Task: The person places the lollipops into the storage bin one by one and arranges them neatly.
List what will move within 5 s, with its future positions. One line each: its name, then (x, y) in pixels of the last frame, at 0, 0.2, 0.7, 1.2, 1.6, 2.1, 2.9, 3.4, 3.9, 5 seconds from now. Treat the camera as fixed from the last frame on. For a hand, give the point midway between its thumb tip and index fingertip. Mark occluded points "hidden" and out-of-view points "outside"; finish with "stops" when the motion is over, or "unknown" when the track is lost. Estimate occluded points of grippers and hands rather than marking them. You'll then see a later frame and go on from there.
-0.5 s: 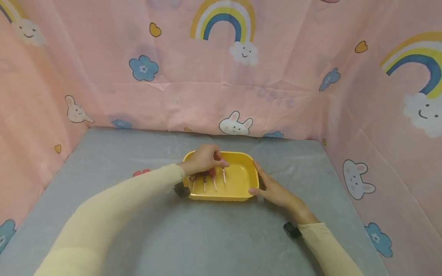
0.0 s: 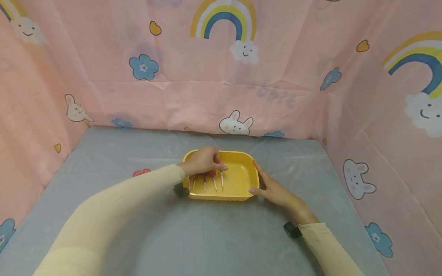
left hand: (228, 167) (227, 168) (227, 170) (230, 172) (228, 171) (227, 173) (227, 173) (227, 173) (226, 172) (161, 158)

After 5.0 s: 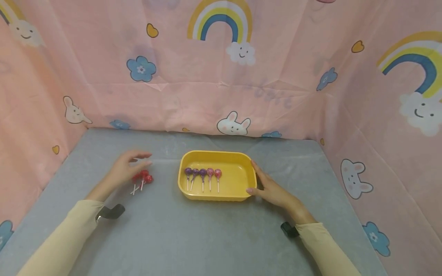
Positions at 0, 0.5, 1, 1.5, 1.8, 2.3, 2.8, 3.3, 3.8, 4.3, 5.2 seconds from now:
red lollipop: (135, 180) (135, 180) (136, 178) (135, 165) (148, 141) (192, 113) (218, 131) (223, 146) (228, 158) (229, 161) (228, 171)
left hand: (159, 158) (147, 173) (145, 174) (146, 160) (157, 136) (200, 111) (225, 127) (231, 143) (236, 155) (237, 159) (235, 169)

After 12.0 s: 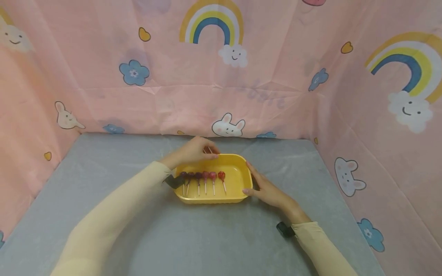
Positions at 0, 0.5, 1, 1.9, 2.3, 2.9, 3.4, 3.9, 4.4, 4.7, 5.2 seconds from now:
red lollipop: (140, 180) (140, 180) (140, 180) (139, 181) (139, 180) (140, 172) (155, 155) (178, 144) (200, 140) (212, 143) (225, 152)
left hand: (225, 156) (198, 147) (162, 155) (150, 174) (150, 176) (149, 168) (163, 151) (187, 139) (208, 136) (220, 139) (232, 148)

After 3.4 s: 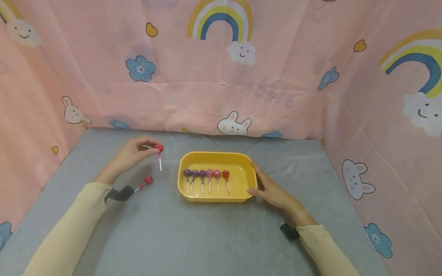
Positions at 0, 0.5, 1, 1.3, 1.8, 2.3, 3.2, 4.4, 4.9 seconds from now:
red lollipop: (160, 153) (183, 142) (205, 139) (217, 142) (230, 151) (236, 160) (238, 167) (236, 174) (235, 176)
left hand: (168, 148) (192, 137) (213, 134) (225, 138) (238, 147) (243, 154) (246, 163) (243, 172) (242, 174)

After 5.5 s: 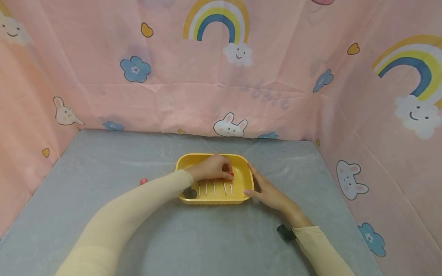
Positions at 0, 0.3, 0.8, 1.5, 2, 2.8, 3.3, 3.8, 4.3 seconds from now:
left hand: (238, 176) (238, 177) (238, 176) (236, 176) (236, 175) (234, 160) (203, 147) (163, 155) (153, 174)

